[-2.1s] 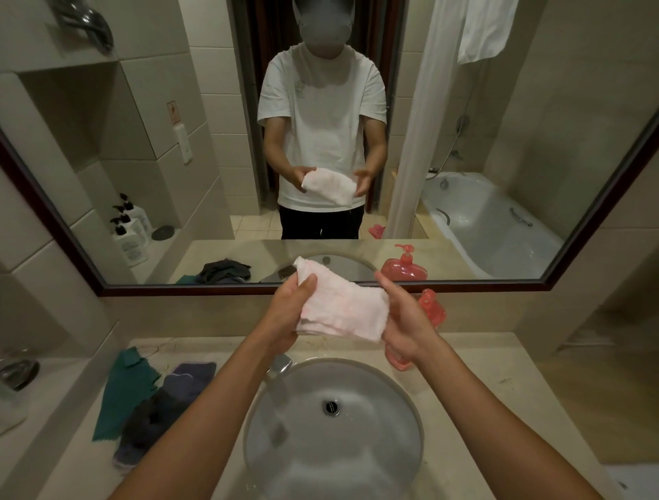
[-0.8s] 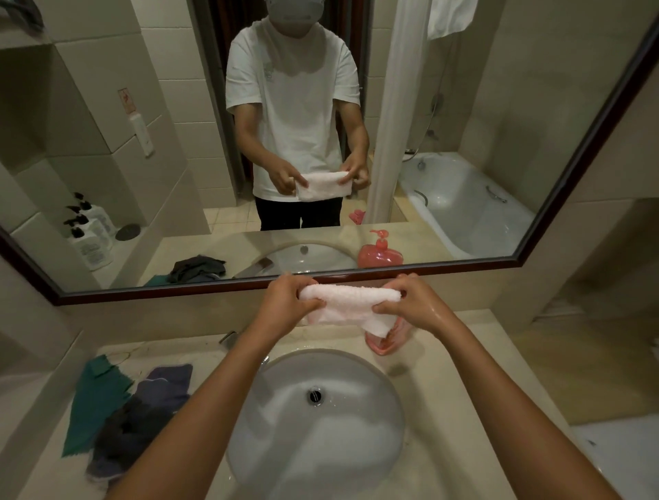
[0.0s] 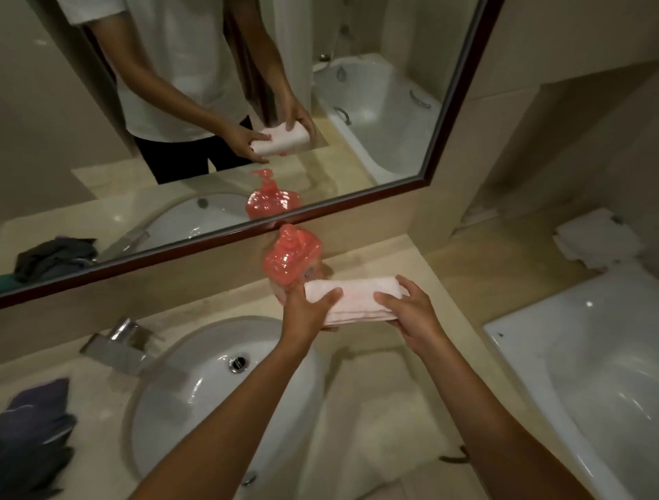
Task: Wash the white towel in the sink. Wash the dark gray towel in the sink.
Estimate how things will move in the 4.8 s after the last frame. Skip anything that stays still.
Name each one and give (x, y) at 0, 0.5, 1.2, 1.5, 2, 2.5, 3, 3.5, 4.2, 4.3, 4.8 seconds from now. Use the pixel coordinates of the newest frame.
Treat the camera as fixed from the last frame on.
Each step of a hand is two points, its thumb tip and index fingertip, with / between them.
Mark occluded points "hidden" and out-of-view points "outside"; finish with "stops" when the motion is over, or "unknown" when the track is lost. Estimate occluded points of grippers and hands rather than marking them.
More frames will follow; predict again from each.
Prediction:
white towel: (355, 300) (375, 328) (374, 330) (396, 315) stops
dark gray towel: (29, 469) (29, 469) (29, 469) (29, 469) (29, 469) (29, 469) (24, 466) (32, 443) (163, 382) (175, 385) (180, 396)
left hand: (339, 290)/(325, 283) (363, 320)/(350, 315) (361, 311)/(354, 299) (295, 303)/(284, 282) (15, 432)/outside outside outside outside (116, 376)/(144, 363) (131, 374)/(152, 367) (124, 399)/(157, 383)
right hand: (376, 297)/(389, 282) (402, 317)/(412, 304) (386, 306)/(394, 296) (329, 294)/(340, 268) (66, 392)/(88, 341) outside/(12, 429) (20, 462)/(27, 459) outside (142, 352)/(119, 371) (160, 349)/(137, 376) (152, 332)/(154, 326)

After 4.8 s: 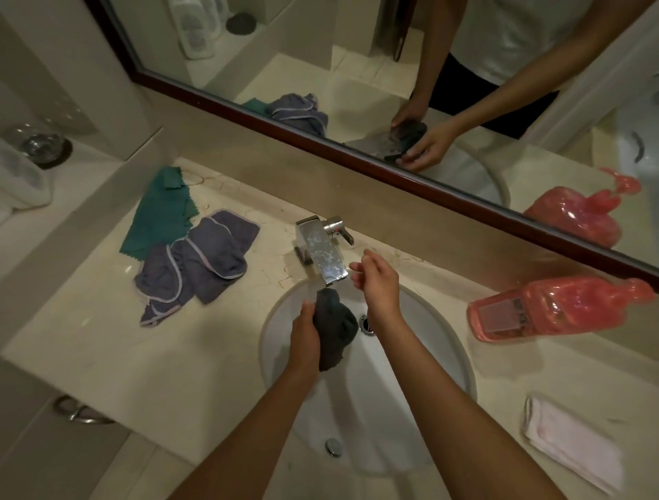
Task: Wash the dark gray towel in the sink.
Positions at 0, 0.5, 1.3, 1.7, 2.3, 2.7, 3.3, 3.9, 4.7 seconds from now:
dark gray towel: (334, 327) (339, 312) (336, 313) (332, 316) (335, 305) (328, 300) (335, 307) (331, 306) (339, 306)
left hand: (308, 299)/(336, 307) (304, 285)/(334, 281) (316, 294)/(340, 287) (315, 296)/(321, 292) (325, 294)/(331, 286) (311, 295)/(316, 283) (322, 290)/(335, 289) (311, 292)/(331, 294) (322, 300)/(331, 292)
right hand: (364, 257)/(362, 250) (349, 240)/(349, 232) (349, 291)/(327, 295) (338, 291)/(325, 296) (345, 291)/(330, 294) (334, 286)/(333, 281) (340, 286)/(327, 292) (340, 285)/(326, 296) (342, 292)/(322, 300)

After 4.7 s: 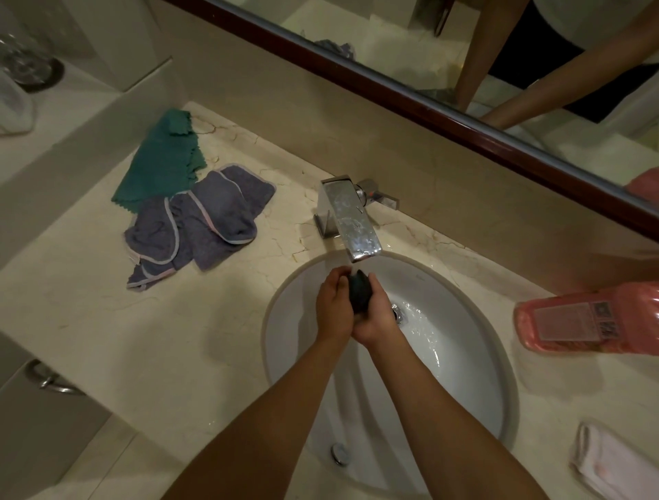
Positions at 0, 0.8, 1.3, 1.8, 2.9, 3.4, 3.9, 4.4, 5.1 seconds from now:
dark gray towel: (358, 291) (351, 288) (353, 284) (356, 287) (394, 312) (480, 341) (488, 368) (543, 379) (558, 380)
left hand: (340, 280)/(353, 272) (337, 266)/(356, 280) (345, 269)/(361, 274) (337, 263)/(351, 267) (381, 286)/(398, 296) (482, 331)/(495, 327) (505, 315)/(516, 326) (548, 350)/(524, 382) (583, 290)/(587, 324)
right hand: (366, 274)/(341, 282) (358, 269)/(342, 281) (358, 268)/(344, 270) (407, 247)/(397, 234) (408, 292)/(392, 277) (518, 326)/(498, 312) (538, 342)/(514, 366) (614, 325)/(574, 364) (620, 338)/(574, 334)

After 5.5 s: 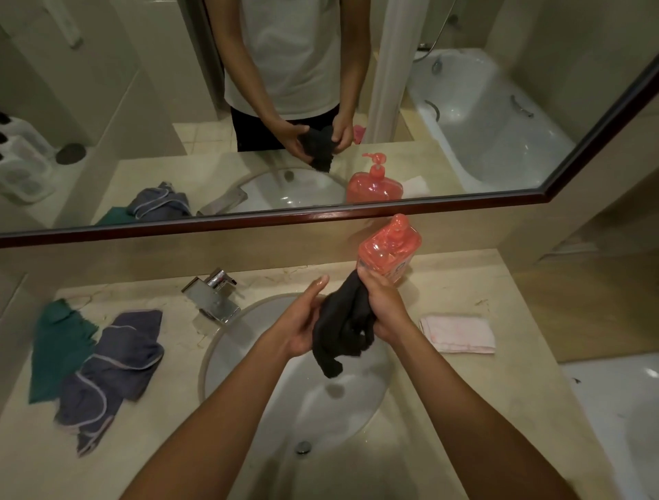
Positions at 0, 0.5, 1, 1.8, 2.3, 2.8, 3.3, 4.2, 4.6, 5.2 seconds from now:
dark gray towel: (344, 321) (356, 309) (365, 296) (379, 252) (380, 254) (357, 285) (289, 329) (255, 348) (259, 338) (262, 344)
left hand: (337, 278)/(359, 303) (352, 288)/(361, 300) (319, 257)/(361, 266) (333, 230)/(375, 230) (338, 232)/(378, 233) (315, 257)/(353, 261) (262, 286)/(287, 295) (238, 321)/(264, 323) (247, 311)/(275, 309) (243, 295)/(280, 312)
right hand: (357, 267)/(349, 273) (359, 266)/(353, 274) (415, 238)/(402, 244) (394, 209)/(391, 224) (395, 212)/(391, 220) (385, 240)/(371, 248) (301, 279)/(291, 294) (267, 287)/(261, 310) (276, 293)/(259, 315) (271, 282)/(261, 294)

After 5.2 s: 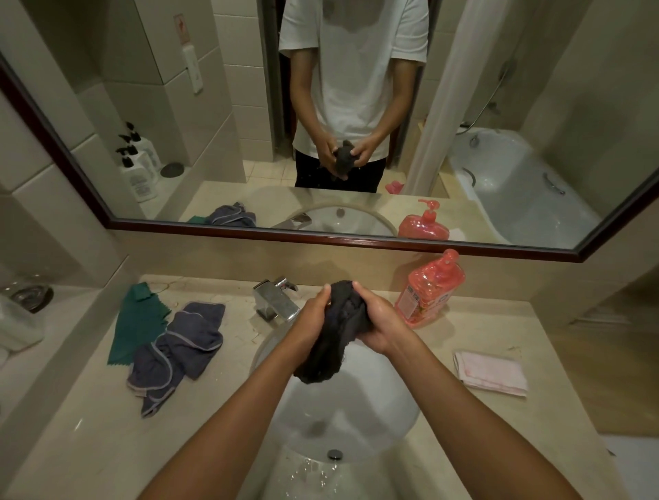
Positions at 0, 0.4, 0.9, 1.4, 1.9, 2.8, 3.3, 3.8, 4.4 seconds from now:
dark gray towel: (337, 330) (353, 306) (351, 309) (352, 315) (345, 318) (345, 314) (354, 306) (352, 307) (361, 297)
left hand: (328, 287)/(354, 307) (327, 294)/(339, 306) (338, 284)/(354, 305) (339, 293)/(354, 312) (336, 295)/(346, 315) (335, 292)/(343, 307) (342, 288)/(352, 305) (339, 287)/(347, 301) (349, 279)/(358, 302)
right hand: (351, 281)/(339, 290) (373, 280)/(369, 281) (360, 282)/(350, 298) (361, 290)/(349, 304) (354, 298)/(338, 314) (354, 292)/(338, 308) (359, 281)/(353, 297) (354, 285)/(344, 303) (363, 276)/(360, 296)

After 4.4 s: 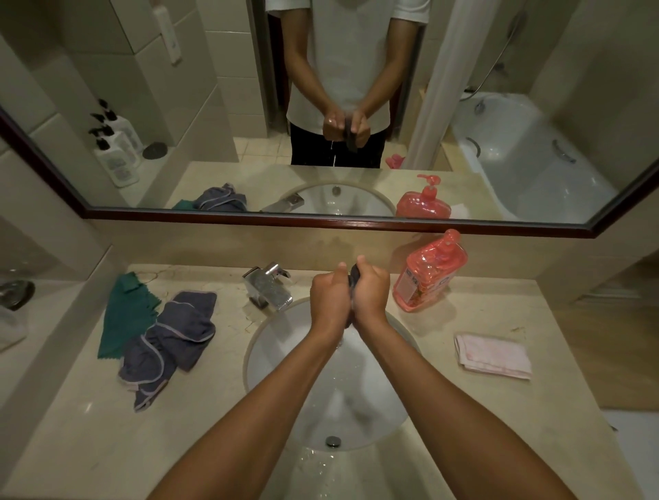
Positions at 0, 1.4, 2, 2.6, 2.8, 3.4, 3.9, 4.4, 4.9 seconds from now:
left hand: (339, 267)/(349, 293) (338, 260)/(348, 288) (340, 260)/(350, 287) (333, 255)/(338, 277) (342, 258)/(352, 286) (336, 257)/(348, 280) (346, 266)/(360, 291) (333, 261)/(343, 280) (330, 261)/(339, 279)
right hand: (355, 263)/(351, 286) (356, 261)/(353, 279) (356, 261)/(355, 278) (351, 267)/(347, 286) (359, 254)/(361, 271) (353, 263)/(348, 281) (361, 257)/(358, 270) (351, 270)/(343, 287) (347, 265)/(340, 281)

